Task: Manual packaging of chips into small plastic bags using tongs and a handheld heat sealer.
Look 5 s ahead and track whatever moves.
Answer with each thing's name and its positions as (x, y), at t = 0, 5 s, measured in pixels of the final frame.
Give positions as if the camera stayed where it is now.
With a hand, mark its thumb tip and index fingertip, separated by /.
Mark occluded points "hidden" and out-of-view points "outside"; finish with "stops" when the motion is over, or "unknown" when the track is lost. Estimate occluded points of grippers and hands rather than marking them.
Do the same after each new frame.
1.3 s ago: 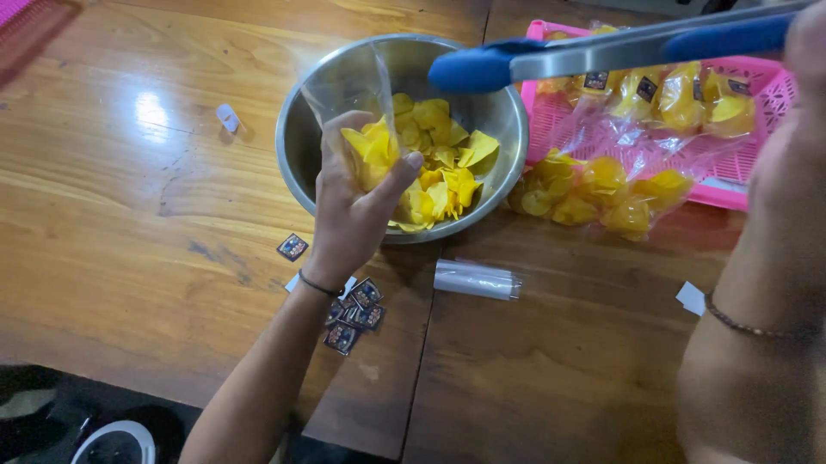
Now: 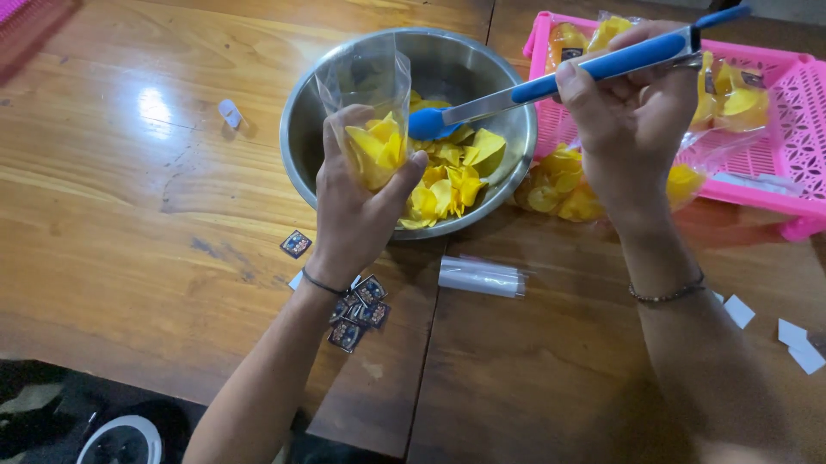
clear bag of yellow chips: (372, 126) (395, 134)
left hand: (421, 156)/(373, 118) (432, 171)/(384, 128)

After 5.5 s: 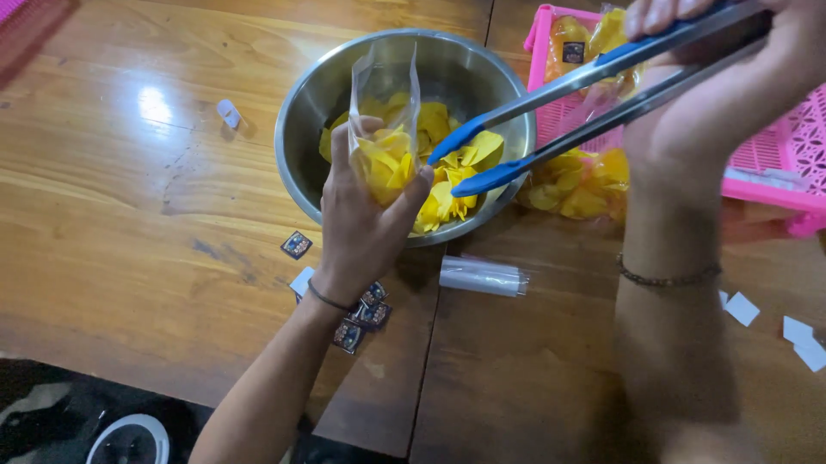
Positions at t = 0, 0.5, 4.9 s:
blue-tipped metal tongs: (619, 88) (545, 98) hidden
clear bag of yellow chips: (385, 139) (381, 146) (424, 188)
left hand: (425, 172)/(379, 136) (420, 173)/(372, 137) (428, 229)/(418, 153)
right hand: outside/(704, 28) outside/(588, 20) unknown

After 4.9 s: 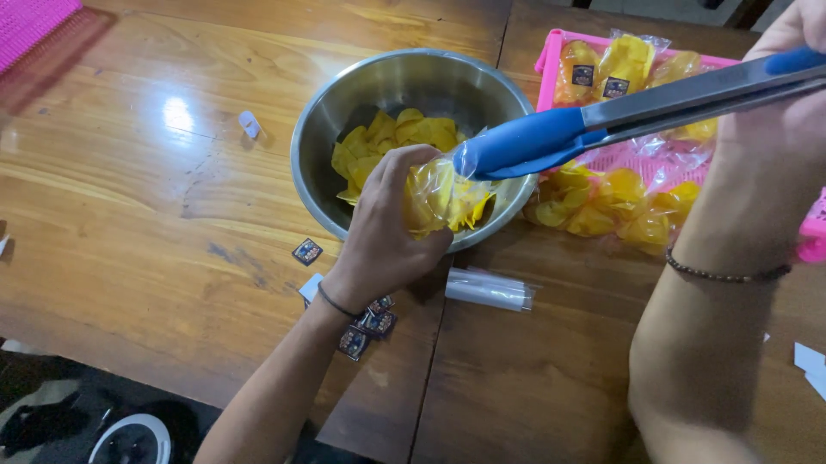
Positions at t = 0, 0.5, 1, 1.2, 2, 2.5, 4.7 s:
blue-tipped metal tongs: hidden hidden (809, 258) (802, 189) (737, 194) (787, 189) hidden
clear bag of yellow chips: (439, 191) (418, 165) (426, 176) (511, 231) (641, 275) (663, 273) (769, 236)
left hand: (440, 230)/(434, 157) (436, 207)/(406, 139) (448, 213)/(436, 121) (496, 275)/(551, 181) (605, 291)/(603, 238) (646, 278)/(652, 247) (728, 245)/(767, 221)

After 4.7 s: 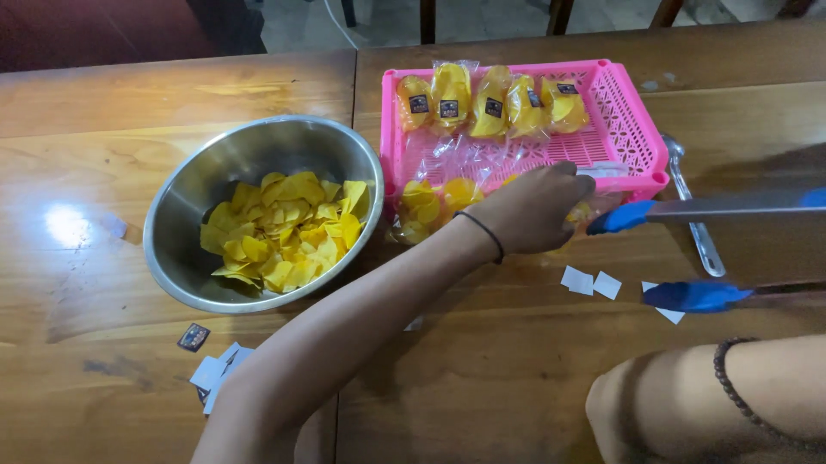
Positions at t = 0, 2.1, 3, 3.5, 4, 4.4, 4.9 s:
blue-tipped metal tongs: hidden (728, 228) hidden hidden (698, 232) (619, 215) (561, 185)
clear bag of yellow chips: (583, 210) (521, 233) stops
roll of clear plastic bags: (410, 322) (410, 322) (410, 322) (410, 322) (405, 301) (446, 250) (422, 234)
left hand: (566, 223)/(587, 195) (569, 462)/outside unknown

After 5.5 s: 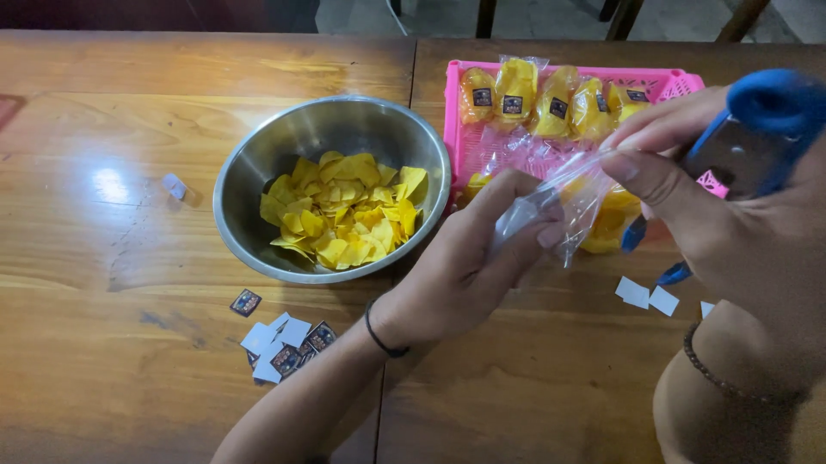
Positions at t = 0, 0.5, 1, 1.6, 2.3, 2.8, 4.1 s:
blue-tipped metal tongs: (729, 161) (797, 166) (775, 225) (785, 222) (808, 267) (792, 200) (749, 182)
roll of clear plastic bags: (527, 222) (536, 245) hidden hidden hidden (459, 328) (459, 328)
empty clear plastic bag: (583, 191) (612, 196) (672, 153) (682, 167) (636, 301) (600, 238) (601, 251)
left hand: (552, 233)/(546, 221) (564, 259)/(550, 252) (482, 323)/(488, 298) (498, 327)/(492, 301) (651, 346)/(663, 255) (587, 248)/(562, 244) (581, 259)/(541, 273)
right hand: (608, 151)/(634, 154) (683, 123)/(714, 129) outside/(783, 126) (745, 105)/(783, 89) (661, 303)/(690, 235) (675, 215)/(692, 133) (635, 187)/(652, 201)

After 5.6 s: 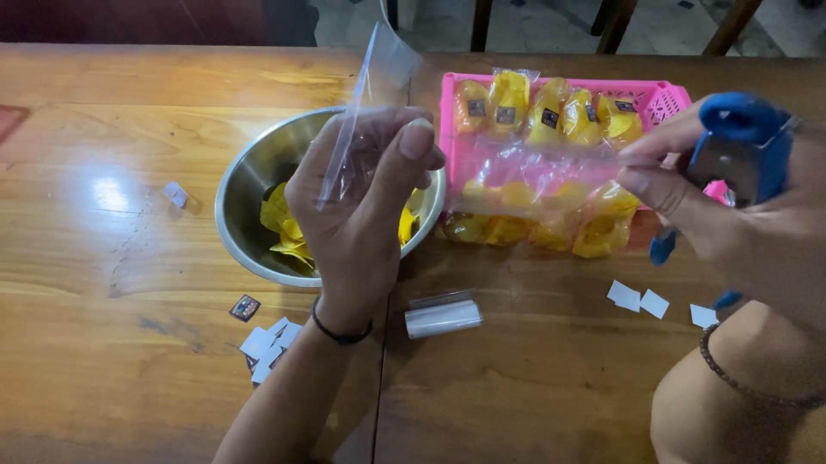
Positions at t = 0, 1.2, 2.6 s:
blue-tipped metal tongs: (723, 174) (702, 214) (671, 222)
empty clear plastic bag: (478, 161) (545, 265) (519, 202)
left hand: (419, 133)/(419, 125) (568, 333)/(560, 150) (518, 213)/(490, 123)
right hand: (628, 170)/(637, 161) (595, 223)/(614, 236) (548, 222)/(567, 216)

